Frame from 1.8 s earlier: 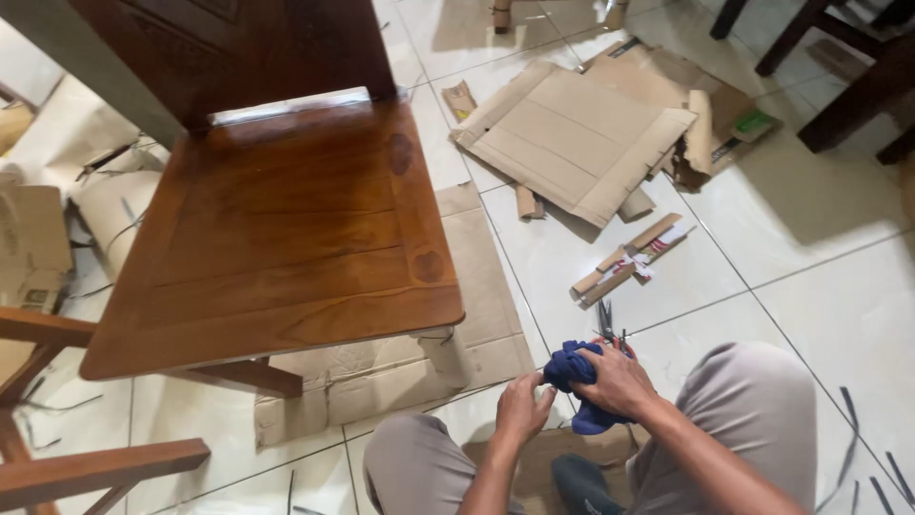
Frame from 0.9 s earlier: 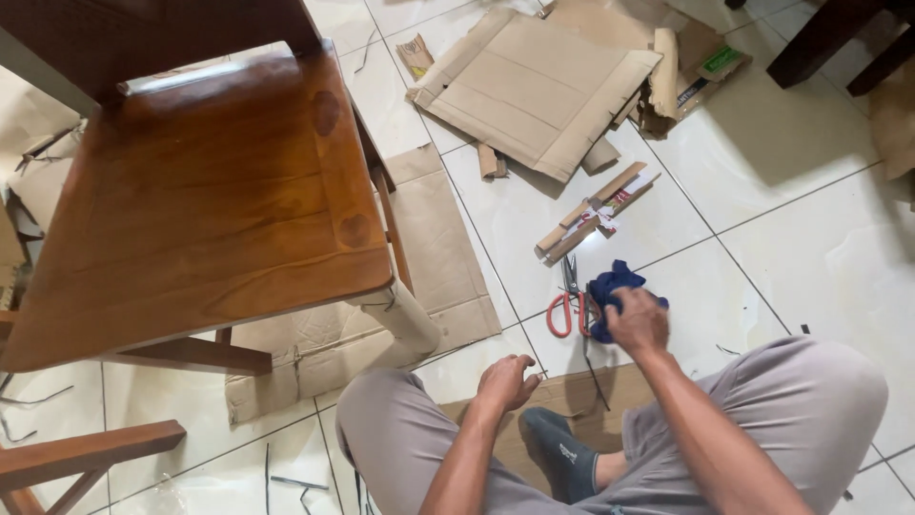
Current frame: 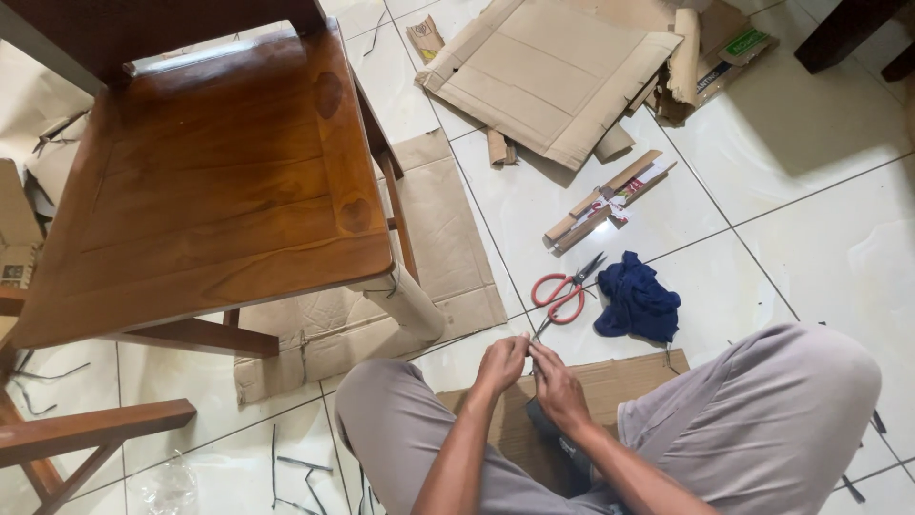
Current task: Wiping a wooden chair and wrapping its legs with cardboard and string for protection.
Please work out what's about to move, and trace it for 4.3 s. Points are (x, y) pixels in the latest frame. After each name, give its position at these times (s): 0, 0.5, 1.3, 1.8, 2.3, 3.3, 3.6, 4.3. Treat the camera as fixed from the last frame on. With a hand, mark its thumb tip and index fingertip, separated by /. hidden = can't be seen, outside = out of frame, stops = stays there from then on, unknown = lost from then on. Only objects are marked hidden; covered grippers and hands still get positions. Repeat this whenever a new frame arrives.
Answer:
black string piece: (538, 335) (508, 343) (502, 315) (463, 221) (408, 279) (392, 307) (386, 306) (391, 319)
black string piece: hidden hidden (500, 344) (472, 356) stops
left hand: (524, 336)/(525, 356) (509, 326)/(512, 317) (494, 302)/(493, 301) (435, 309)/(425, 306) (405, 299)/(385, 286) (392, 284)/(401, 287) (380, 277)/(387, 278) (390, 307)/(389, 309)
right hand: (538, 372)/(530, 349) (525, 390)/(511, 385) (529, 318)/(525, 322) (486, 231)/(487, 234) (426, 281)/(424, 279) (414, 311)/(426, 284) stops

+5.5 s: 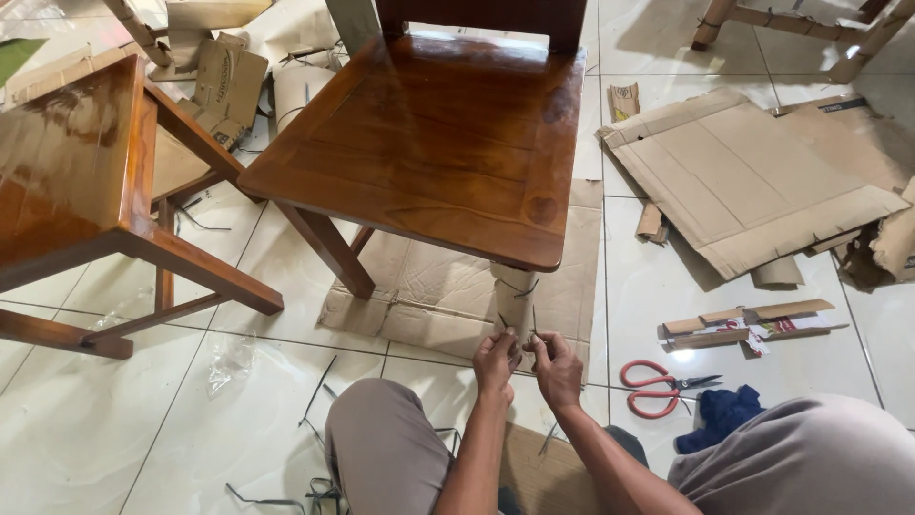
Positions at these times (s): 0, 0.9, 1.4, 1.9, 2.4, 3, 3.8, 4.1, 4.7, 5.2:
black string piece: (519, 339) (518, 337) (518, 333) (519, 333) (511, 325) (496, 341) (542, 386) (533, 417) stops
black string piece: (549, 435) (549, 435) (549, 435) (549, 435) (549, 435) (547, 384) (551, 317) (507, 299) (516, 278) (484, 282)
left hand: (512, 333)/(508, 338) (524, 335)/(519, 341) (522, 341)/(520, 339) (527, 342)/(526, 340) (511, 328)/(508, 325) (518, 351)/(528, 350) (529, 402)/(529, 397) (485, 313)/(486, 304) (506, 284)/(518, 286) (479, 317)/(481, 315)
right hand: (533, 339)/(529, 338) (519, 351)/(513, 351) (526, 337)/(526, 331) (515, 335)/(516, 333) (523, 332)/(522, 333) (547, 389)/(545, 389) (565, 329)/(568, 321) (534, 307)/(532, 293) stops

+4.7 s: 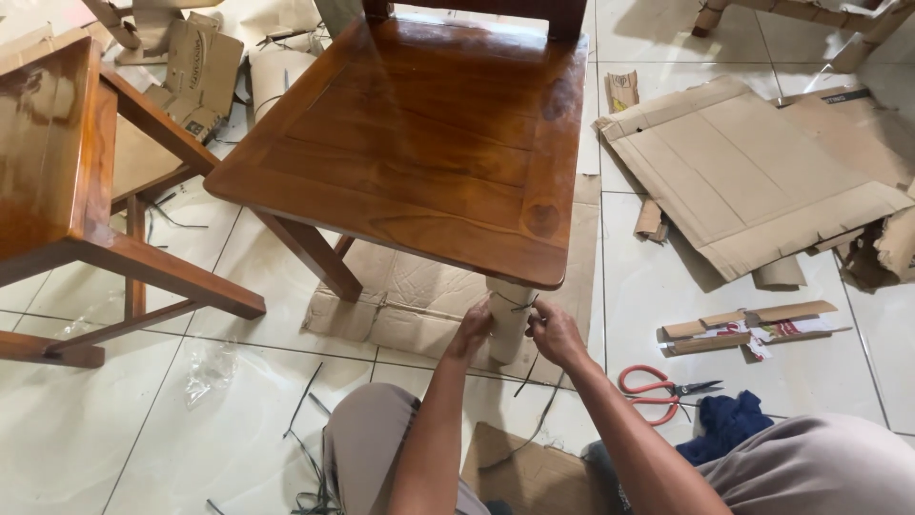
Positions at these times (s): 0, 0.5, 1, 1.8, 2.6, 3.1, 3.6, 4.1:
black string piece: (520, 320) (485, 319) (515, 359) (511, 383) stops
left hand: (505, 298)/(517, 298) (476, 329)/(478, 327) (498, 341)/(498, 345) (518, 354)/(515, 356) (523, 367)/(523, 364) (511, 378)/(521, 371) (517, 374)/(515, 371) (515, 367)/(509, 369)
right hand: (536, 322)/(523, 308) (529, 321)/(530, 307) (526, 349)/(524, 348) (511, 379)/(510, 375) (508, 360)/(512, 358) (505, 367)/(509, 363) (516, 354)/(514, 359) (522, 351)/(522, 357)

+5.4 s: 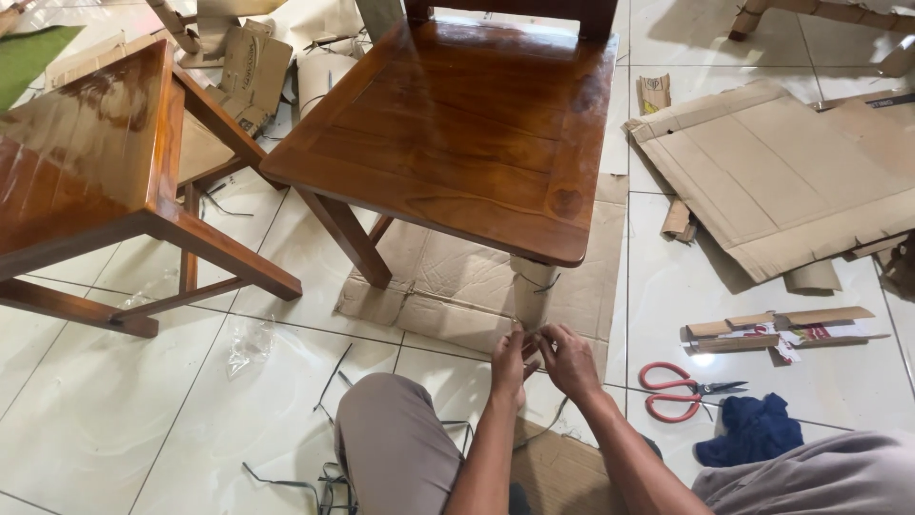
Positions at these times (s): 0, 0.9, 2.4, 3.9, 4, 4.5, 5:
black string piece: (530, 336) (530, 336) (535, 323) (537, 316) (536, 316) (532, 325) (534, 336)
left hand: (519, 325)/(527, 333) (535, 346)/(534, 345) (513, 321)/(509, 323) (516, 315)/(521, 321) (518, 318)/(523, 322) (520, 325)/(525, 330) (534, 337)/(537, 343)
right hand: (536, 341)/(537, 338) (539, 342)/(538, 344) (562, 314)/(560, 317) (569, 297)/(568, 305) (570, 302)/(570, 309) (549, 334)/(546, 328) (539, 347)/(537, 340)

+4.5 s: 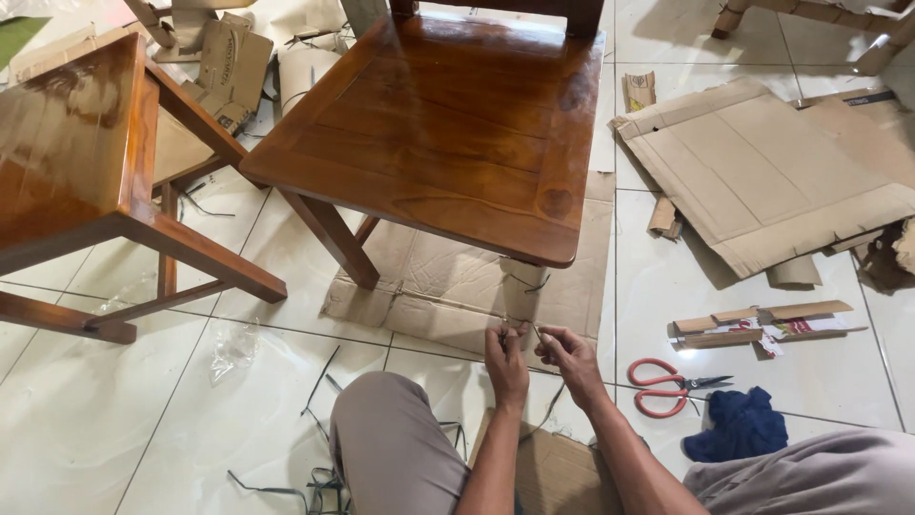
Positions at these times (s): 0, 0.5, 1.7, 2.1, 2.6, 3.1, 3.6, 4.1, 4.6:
left hand: (515, 329)/(520, 334) (529, 340)/(531, 346) (534, 358)/(535, 353) (532, 354)/(534, 352) (513, 334)/(524, 337) (529, 335)/(527, 335) (530, 335)/(530, 339) stops

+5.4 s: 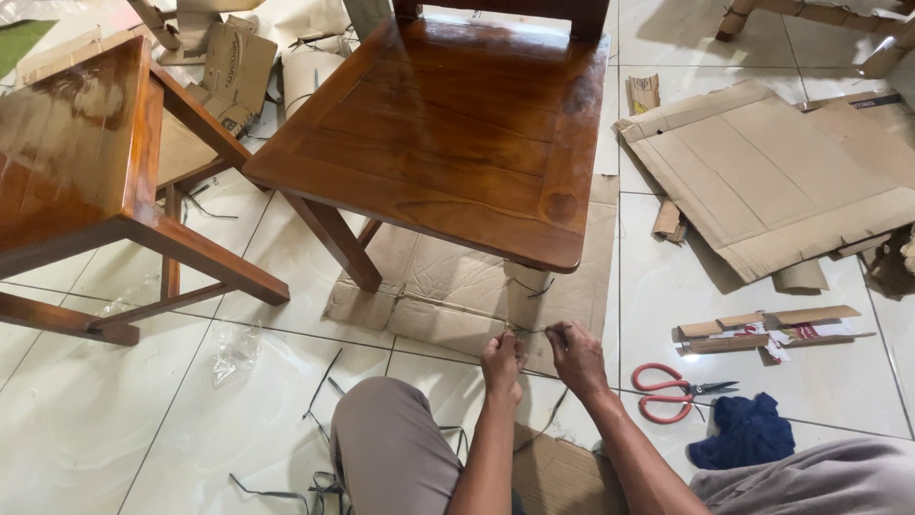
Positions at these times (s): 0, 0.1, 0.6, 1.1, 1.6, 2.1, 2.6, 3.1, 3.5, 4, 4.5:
black string piece: (550, 419) (550, 419) (550, 419) (550, 419) (550, 419) (550, 419) (550, 419) (550, 419) (550, 419) (550, 408) (546, 384)
left hand: (512, 332)/(513, 335) (509, 330)/(509, 331) (513, 330)/(514, 332) (519, 336)/(513, 329) (534, 343)/(531, 345) (523, 334)/(525, 336) (516, 327)/(518, 327) (520, 330)/(517, 329) (513, 352)/(507, 346) (511, 366)/(511, 360) (528, 371)/(528, 366)
right hand: (548, 333)/(546, 332) (549, 331)/(548, 329) (550, 332)/(548, 328) (549, 342)/(551, 337) (554, 328)/(555, 330) (559, 321)/(561, 322) (566, 310)/(566, 311) (586, 310)/(588, 314) (599, 340)/(598, 341) (548, 415)/(547, 399) (546, 370)/(548, 364)

